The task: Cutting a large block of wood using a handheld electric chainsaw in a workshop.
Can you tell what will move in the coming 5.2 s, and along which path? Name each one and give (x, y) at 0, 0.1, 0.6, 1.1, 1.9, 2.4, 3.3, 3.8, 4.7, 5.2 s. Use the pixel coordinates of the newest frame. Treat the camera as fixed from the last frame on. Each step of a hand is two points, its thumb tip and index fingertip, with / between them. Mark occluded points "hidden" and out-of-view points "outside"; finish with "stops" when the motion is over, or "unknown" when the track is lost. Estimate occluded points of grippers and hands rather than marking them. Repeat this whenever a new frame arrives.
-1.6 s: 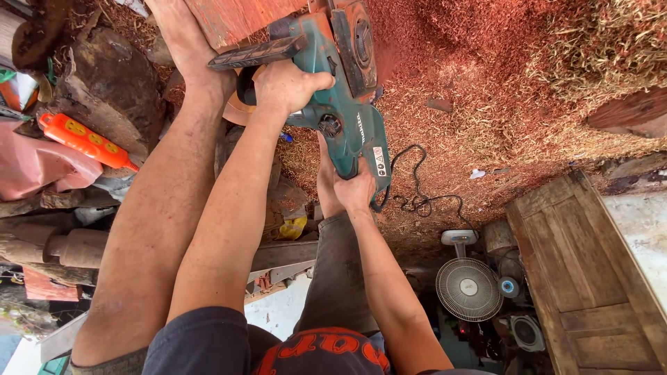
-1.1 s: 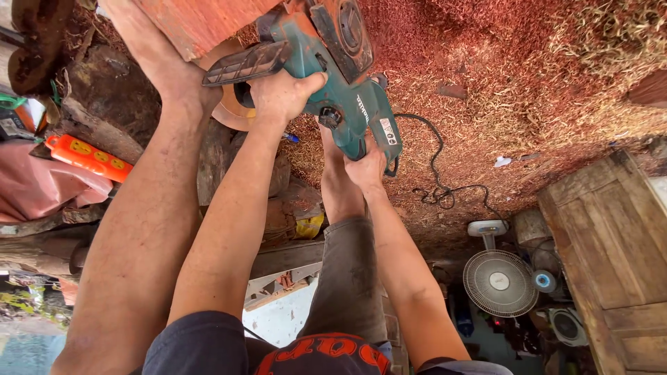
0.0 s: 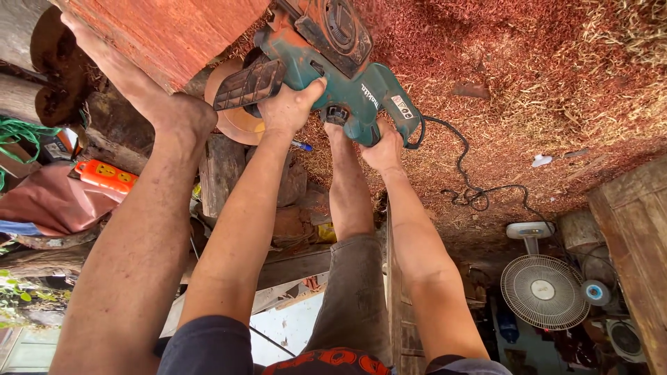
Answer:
teal electric chainsaw: (331, 75) (332, 72) (333, 72) (332, 71) (332, 67) (329, 66) (331, 63) (328, 68) (453, 54) (532, 29)
left hand: (325, 82)/(300, 71) (325, 81)/(300, 70) (328, 78)/(304, 67) (327, 76)/(299, 65) (328, 73)/(305, 65) (326, 72)/(305, 63) (327, 69)/(308, 62) (326, 69)/(309, 53) (507, 42)/(460, 54) (382, 88)/(357, 54)
right hand: (361, 141)/(369, 122) (361, 139)/(370, 122) (362, 135)/(371, 119) (363, 133)/(371, 119) (364, 133)/(373, 117) (362, 132)/(371, 117) (361, 130)/(369, 115) (360, 130)/(368, 115) (459, 116)/(475, 102) (513, 88)/(541, 69)

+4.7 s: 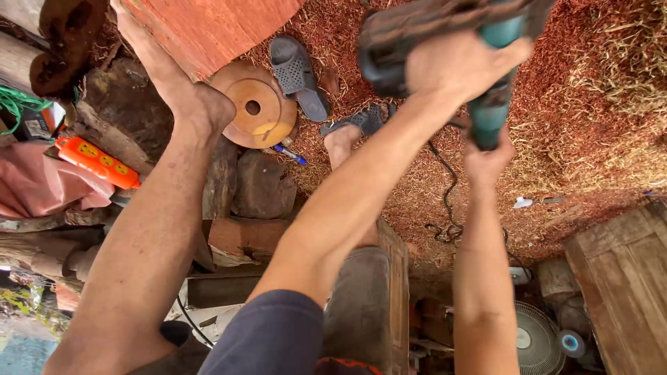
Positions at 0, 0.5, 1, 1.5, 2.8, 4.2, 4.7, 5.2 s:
teal electric chainsaw: (479, 47) (544, 45) (542, 7) (542, 7) (542, 7) (542, 7) (526, 21) (512, 33)
large reddish wood block: (208, 29) (208, 29) (208, 29) outside (258, 6) outside outside outside
left hand: (527, 46)/(478, 60) (412, 68)/(393, 33) outside/(74, 11) outside (143, 5)/outside outside unknown
right hand: (465, 129)/(480, 118) (516, 109)/(542, 94) (459, 149)/(493, 141) (401, 31)/(406, 21) outside (377, 109)/(380, 94) (413, 192)/(416, 185) (457, 150)/(516, 155)

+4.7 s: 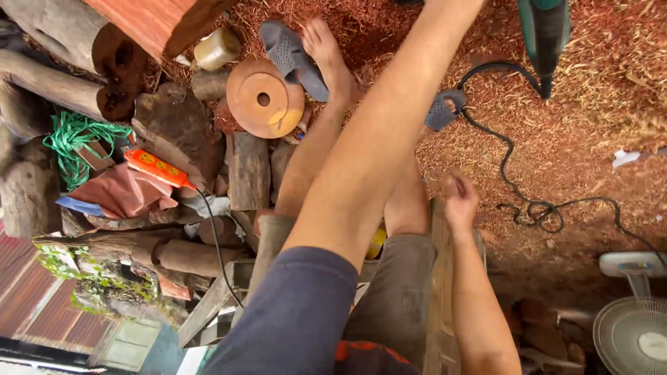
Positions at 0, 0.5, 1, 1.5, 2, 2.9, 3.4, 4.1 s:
teal electric chainsaw: outside outside (320, 87) (317, 74) (319, 70) outside outside outside
large reddish wood block: (156, 19) (156, 19) (156, 19) (156, 19) (156, 19) (156, 19) (156, 19) outside
right hand: (448, 178)/(452, 170) (473, 122)/(549, 114) (363, 153)/(385, 126) (358, 135)/(371, 120) (354, 130)/(365, 116) (539, 71)/(576, 52) (377, 69)/(405, 38) outside

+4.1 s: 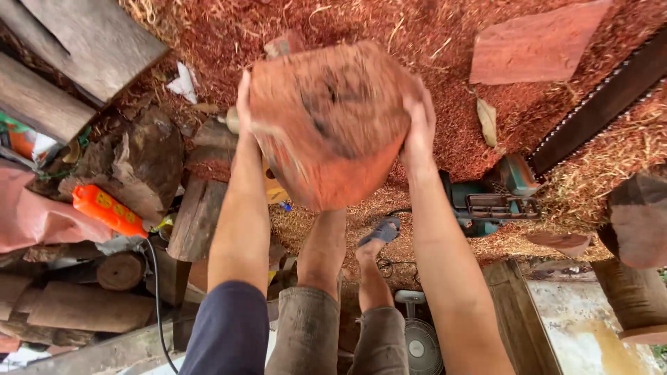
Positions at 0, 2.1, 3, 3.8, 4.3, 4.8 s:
large reddish wood block: (331, 120) (457, 150) hidden hidden (431, 160) (418, 175)
left hand: (243, 75)/(260, 70) (366, 139)/(358, 130) unknown
right hand: (408, 99)/(414, 77) (509, 141)/(543, 121) unknown

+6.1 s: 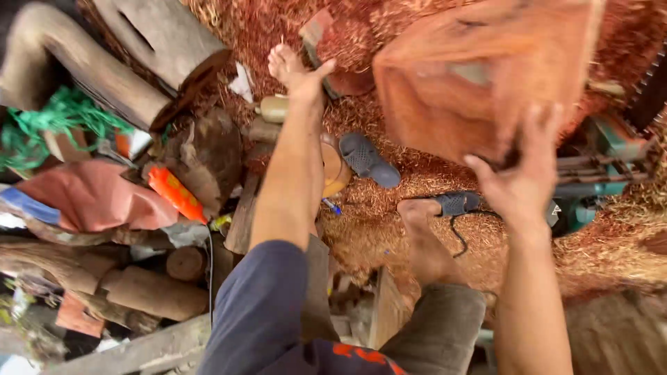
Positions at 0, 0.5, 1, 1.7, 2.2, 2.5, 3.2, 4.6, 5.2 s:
teal electric chainsaw: (589, 172) (589, 172) (589, 172) (589, 172) (589, 172) (600, 192) (508, 222) (503, 184) (504, 186)
large reddish wood block: (485, 83) (486, 59) (473, 63) (508, 63) (511, 125) stops
small sawdust-covered wood wedge: (339, 52) (355, 53) (379, 58) hidden hidden hidden hidden hidden hidden
left hand: (332, 55)/(297, 49) (356, 67)/(329, 47) (383, 88)/(362, 47) (338, 51)/(338, 54) (581, 248)/(573, 217) (616, 189)/(588, 148) (539, 255)/(519, 218) (528, 207)/(489, 195) (530, 206)/(490, 186)
right hand: (464, 158)/(534, 103) (477, 160)/(549, 109) (463, 158)/(533, 109) (454, 144)/(523, 96) (495, 278)/(515, 267) (489, 324)/(503, 321) (493, 278)/(520, 263) (498, 248)/(513, 236) (496, 247)/(510, 236)

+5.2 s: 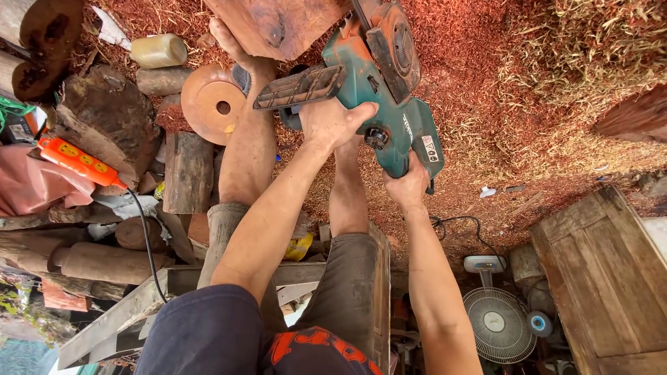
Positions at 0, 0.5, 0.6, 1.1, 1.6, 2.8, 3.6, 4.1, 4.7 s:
right hand: (386, 167)/(399, 153) (385, 170)/(399, 151) (385, 170)/(399, 151) (384, 173)/(398, 156) (382, 176)/(399, 155) (381, 178)/(394, 166) (380, 179)/(394, 166) (383, 178)/(398, 164) (390, 170)/(403, 154)

